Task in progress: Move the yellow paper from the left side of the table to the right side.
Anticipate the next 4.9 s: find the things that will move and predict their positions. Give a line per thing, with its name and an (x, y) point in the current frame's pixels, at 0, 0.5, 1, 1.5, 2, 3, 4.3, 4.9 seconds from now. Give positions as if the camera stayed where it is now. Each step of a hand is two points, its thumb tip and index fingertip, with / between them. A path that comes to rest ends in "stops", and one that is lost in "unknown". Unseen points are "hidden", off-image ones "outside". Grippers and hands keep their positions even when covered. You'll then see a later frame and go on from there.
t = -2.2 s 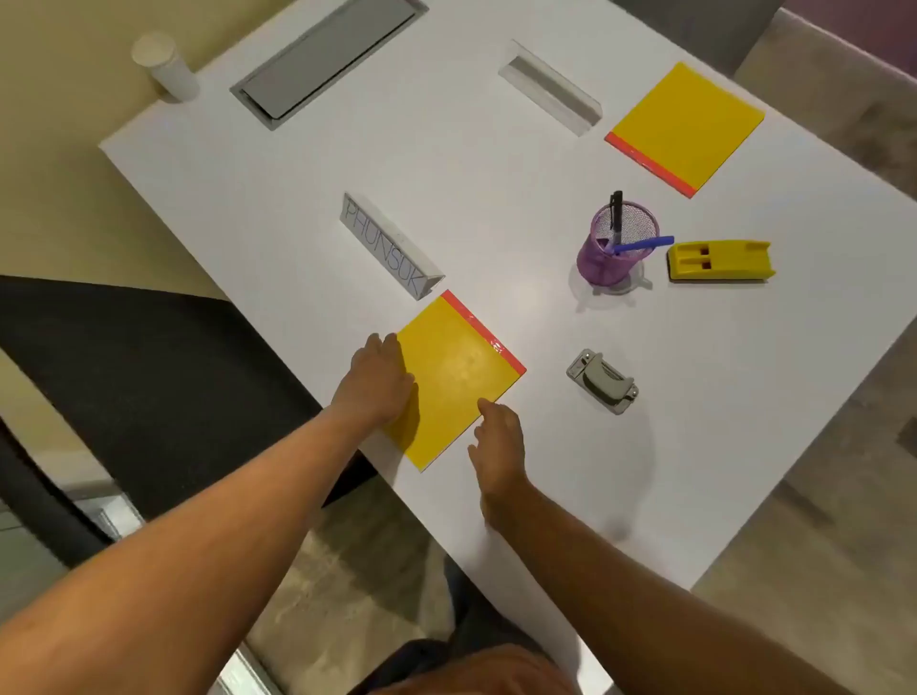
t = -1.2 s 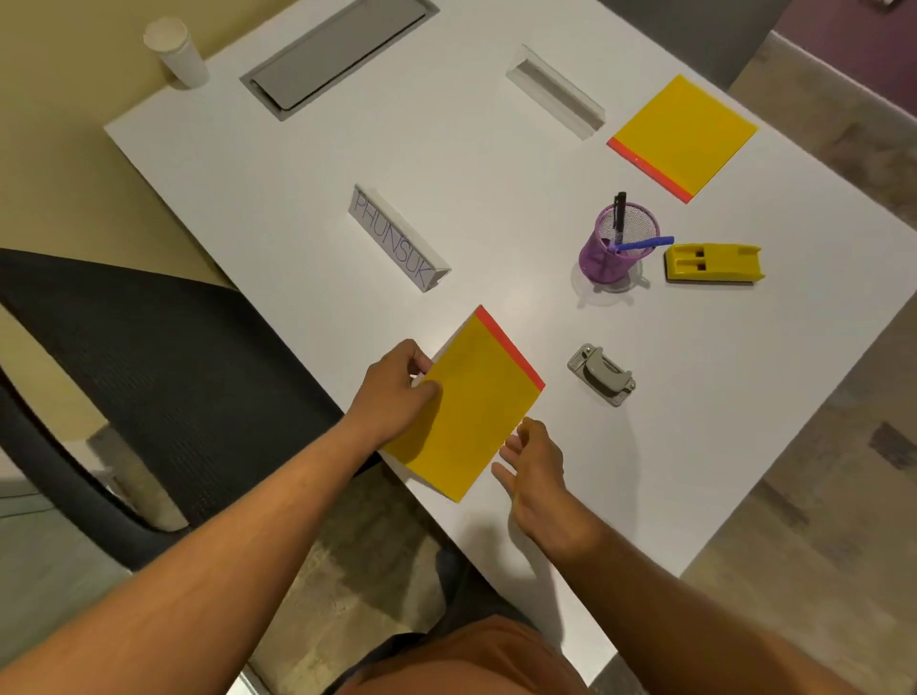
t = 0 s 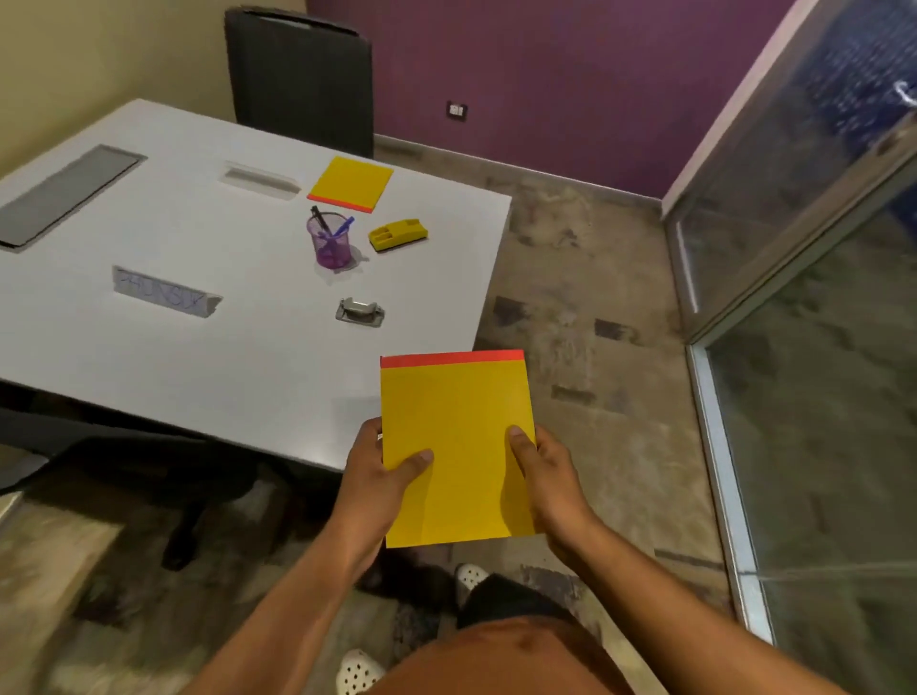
yellow notepad with red strip: (458, 447) (663, 414) (695, 315) (671, 189) (630, 124) (461, 20) outside (152, 51)
left hand: (427, 444)/(403, 415) (647, 399)/(630, 384) (670, 290)/(662, 299) (640, 168)/(645, 174) (603, 111)/(607, 119) (440, 20)/(446, 27) outside (175, 52)/(161, 60)
right hand: (514, 433)/(497, 430) (721, 418)/(703, 414) (741, 312)/(732, 315) (709, 179)/(706, 185) (656, 113)/(652, 120) outside/(475, 21) outside (140, 37)/(123, 39)

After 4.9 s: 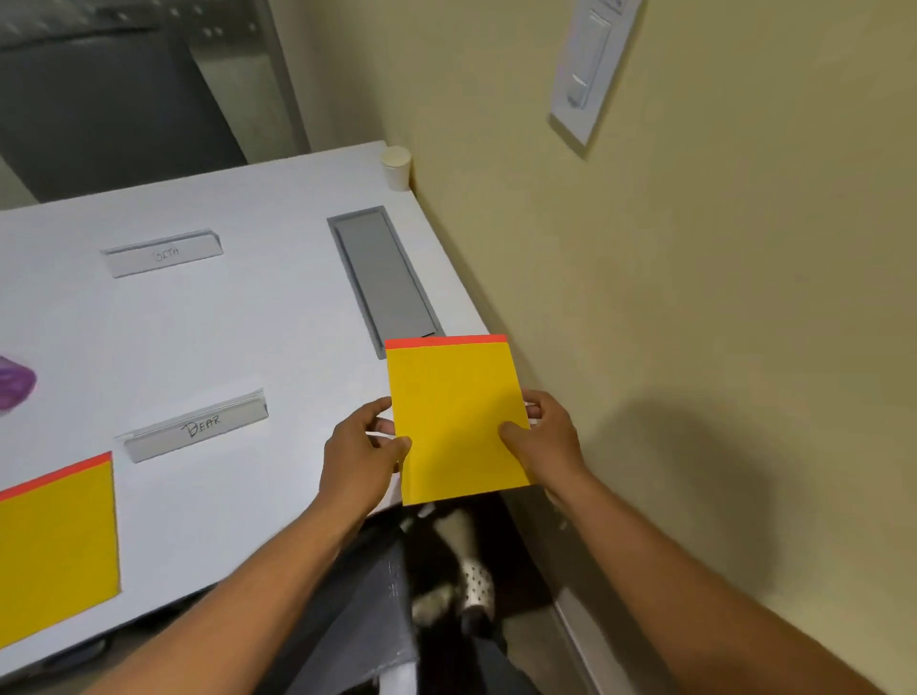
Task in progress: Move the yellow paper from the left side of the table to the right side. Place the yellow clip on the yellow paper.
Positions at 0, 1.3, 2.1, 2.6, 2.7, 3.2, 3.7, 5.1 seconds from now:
yellow notepad with red strip: (456, 417) (451, 367) stops
left hand: (405, 435)/(390, 397) (430, 403)/(417, 392) (245, 424)/(162, 384) outside unknown
right hand: (504, 423)/(513, 397) (482, 395)/(498, 349) (269, 412)/(257, 360) outside outside unknown

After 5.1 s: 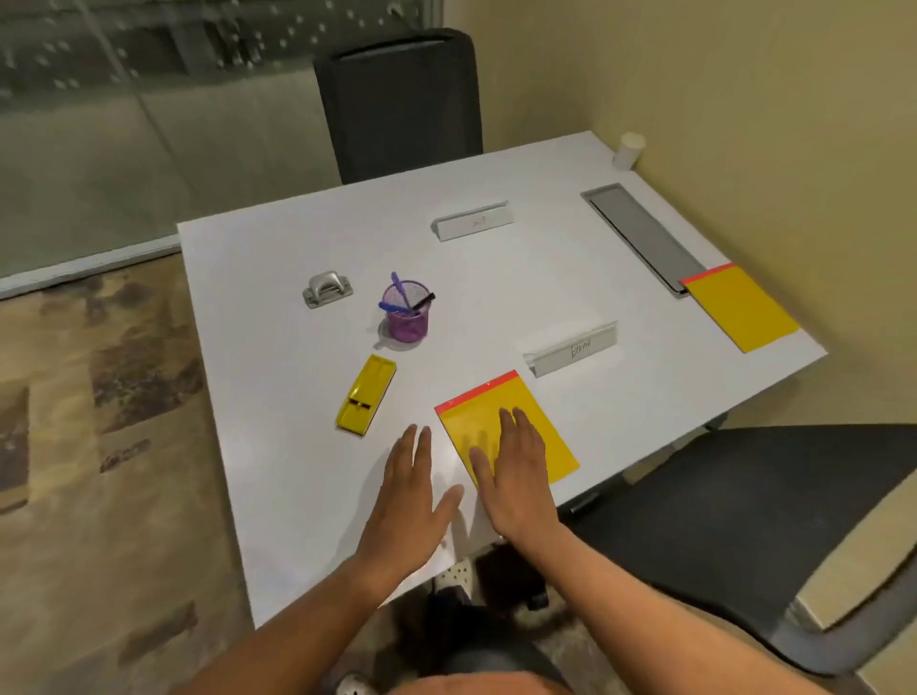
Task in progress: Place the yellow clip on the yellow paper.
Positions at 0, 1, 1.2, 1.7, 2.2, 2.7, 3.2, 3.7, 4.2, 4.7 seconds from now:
yellow notepad with red strip: (504, 430) (503, 433) (497, 432) (471, 497) outside outside outside outside outside (809, 321)
left hand: (458, 478)/(423, 422) (469, 468)/(450, 454) (467, 460)/(448, 447) (423, 467)/(430, 463) (502, 654)/(506, 625) outside outside outside outside (787, 320)/(768, 318)
right hand: (476, 446)/(505, 412) (524, 392)/(536, 410) (518, 386)/(525, 404) (525, 458)/(516, 464) outside outside outside outside outside (840, 301)/(827, 299)

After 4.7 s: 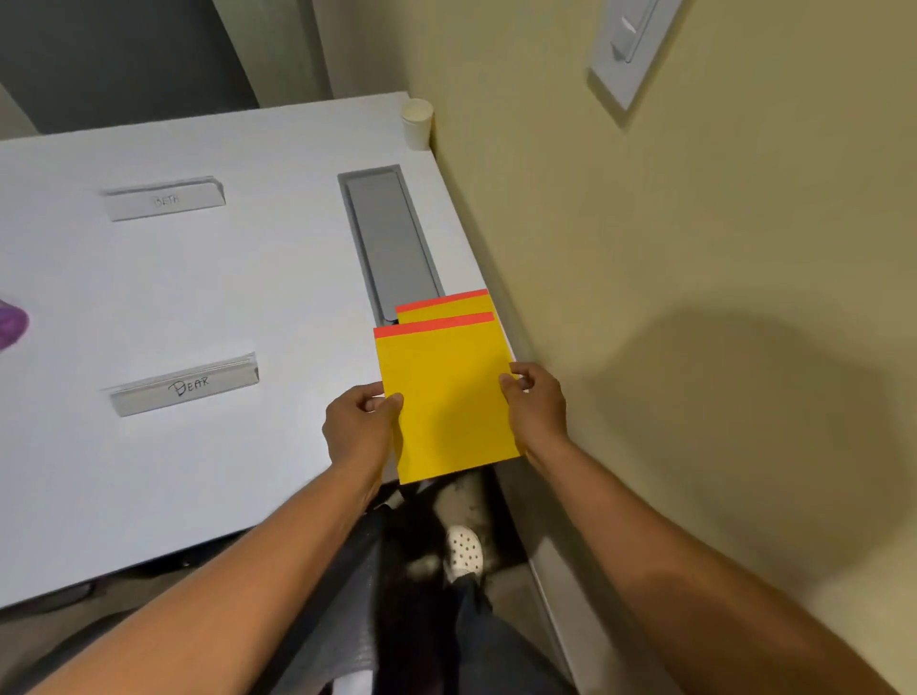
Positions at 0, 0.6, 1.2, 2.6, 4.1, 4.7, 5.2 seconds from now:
yellow notepad with red strip: (447, 397) (451, 352) (455, 350) (459, 357) stops
left hand: (400, 394)/(388, 385) (405, 360)/(402, 351) (410, 361)/(407, 353) (309, 370)/(268, 321) unknown
right hand: (507, 374)/(509, 365) (504, 344)/(506, 333) (511, 345)/(515, 335) (329, 317)/(336, 279) unknown

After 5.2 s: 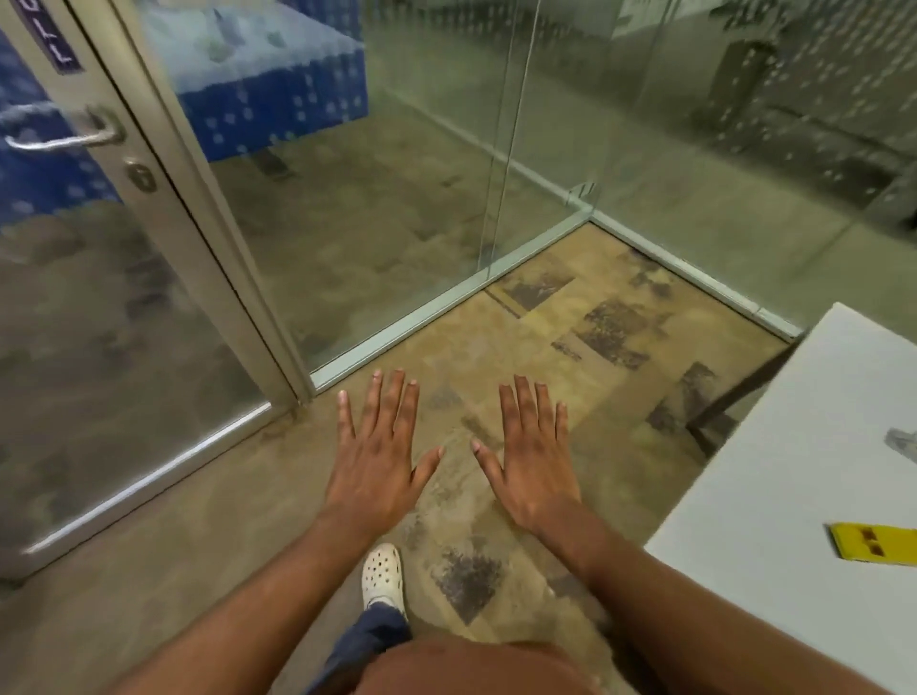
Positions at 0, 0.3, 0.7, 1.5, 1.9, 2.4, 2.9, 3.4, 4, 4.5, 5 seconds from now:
yellow and black plastic clip (whiteboard eraser): (878, 545) (878, 545) (878, 545) (878, 545) (878, 545) (878, 545) (878, 545) (904, 528) (894, 451) (764, 437) (518, 460)
left hand: (439, 444)/(407, 381) (493, 356)/(486, 300) (628, 327)/(639, 282) (841, 386)/(889, 369) (870, 399)/(915, 408) (873, 447)/outside (910, 521)/outside outside outside (814, 420)/(815, 440) (555, 452)/(553, 483)
right hand: (478, 438)/(509, 384) (523, 359)/(567, 326) (661, 324)/(715, 319) (857, 390)/outside (870, 401)/outside (877, 460)/outside (854, 516)/(905, 575) (892, 504)/(914, 532) outside/(894, 458) (770, 428)/(768, 432) (505, 443)/(507, 441)

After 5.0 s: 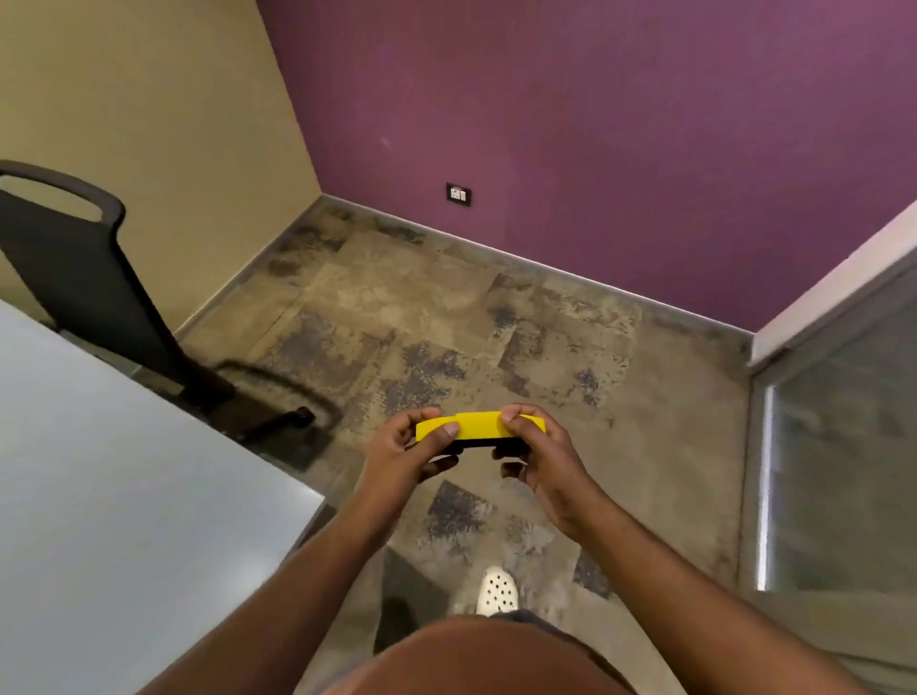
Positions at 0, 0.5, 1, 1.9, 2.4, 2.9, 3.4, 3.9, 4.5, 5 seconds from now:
yellow and black plastic clip (whiteboard eraser): (480, 428) (529, 347) (465, 221) (307, 110) (184, 109) (46, 111) outside outside outside outside
left hand: (453, 426)/(443, 417) (513, 326)/(499, 316) (447, 200)/(439, 204) (286, 87)/(285, 98) (155, 88)/(156, 105) (11, 89)/(9, 111) outside outside outside outside
right hand: (500, 420)/(500, 420) (555, 345)/(551, 345) (476, 205)/(473, 214) (315, 97)/(310, 106) (189, 96)/(185, 105) (47, 89)/(50, 110) outside outside outside outside

